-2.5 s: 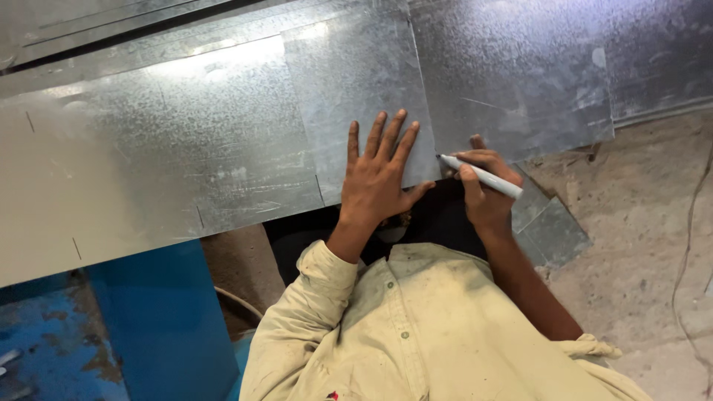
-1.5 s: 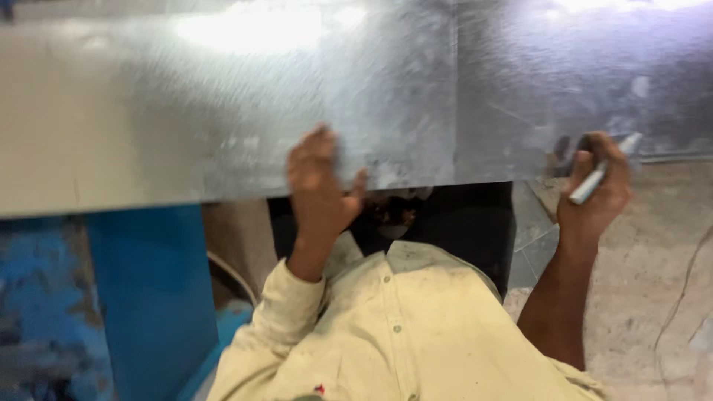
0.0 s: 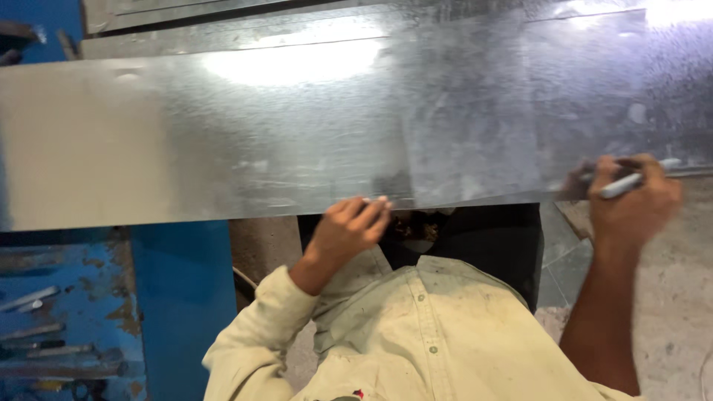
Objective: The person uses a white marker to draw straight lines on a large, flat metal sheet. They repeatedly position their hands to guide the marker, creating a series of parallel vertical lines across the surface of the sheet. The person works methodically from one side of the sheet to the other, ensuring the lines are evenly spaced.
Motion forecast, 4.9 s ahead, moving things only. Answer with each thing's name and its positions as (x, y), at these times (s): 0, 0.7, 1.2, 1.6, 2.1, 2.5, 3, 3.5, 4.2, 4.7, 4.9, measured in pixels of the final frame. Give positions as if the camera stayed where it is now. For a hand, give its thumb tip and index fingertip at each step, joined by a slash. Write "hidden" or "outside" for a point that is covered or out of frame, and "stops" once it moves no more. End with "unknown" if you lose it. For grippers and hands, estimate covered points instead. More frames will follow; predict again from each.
white marker pen: (635, 179) (480, 185) (507, 202) (513, 199) (513, 200) (513, 202) (513, 199) (519, 205) stops
small rectangular metal template: (468, 111) (400, 119) (439, 122) (443, 118) (441, 125) (444, 127) (445, 123) (449, 127) stops
long marked metal sheet strip: (278, 128) (224, 132) (224, 140) stops
left hand: (377, 210)/(382, 205) (394, 208)/(349, 158) (393, 217)/(371, 157) (386, 209)/(370, 154) (393, 214)/(377, 161) (393, 212)/(376, 163) (393, 212)/(379, 166) (395, 214)/(376, 168) (394, 214)/(385, 170) stops
right hand: (613, 176)/(620, 173) (443, 200)/(463, 170) (474, 208)/(493, 187) (482, 201)/(499, 182) (484, 202)/(500, 185) (486, 202)/(501, 185) (484, 206)/(500, 188) (485, 209)/(502, 193) (480, 213)/(500, 197) stops

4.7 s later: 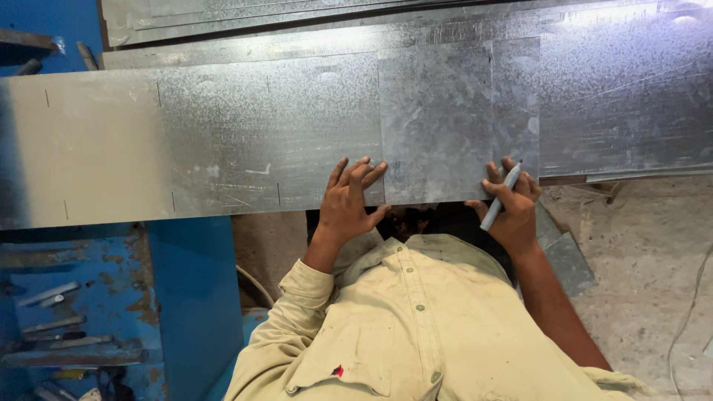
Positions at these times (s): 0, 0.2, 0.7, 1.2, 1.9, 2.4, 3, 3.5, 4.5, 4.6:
white marker pen: (501, 195) (501, 195) (510, 201) (504, 201) (526, 200) (538, 128) (508, 70) (525, 80) (524, 201) (531, 202)
left hand: (388, 204)/(377, 162) (388, 203)/(379, 162) (387, 205)/(377, 161) (383, 202)/(375, 159) (382, 208)/(369, 165) (416, 191)/(400, 143) (451, 202)/(462, 151) (454, 202)/(464, 150) unknown
right hand: (465, 200)/(485, 186) (466, 201)/(484, 187) (486, 205)/(491, 193) (483, 199)/(485, 193) (498, 196)/(507, 186) (535, 116)/(527, 103) (500, 50)/(498, 57) (513, 64)/(505, 72) (506, 180)/(511, 180) (513, 180)/(516, 182)

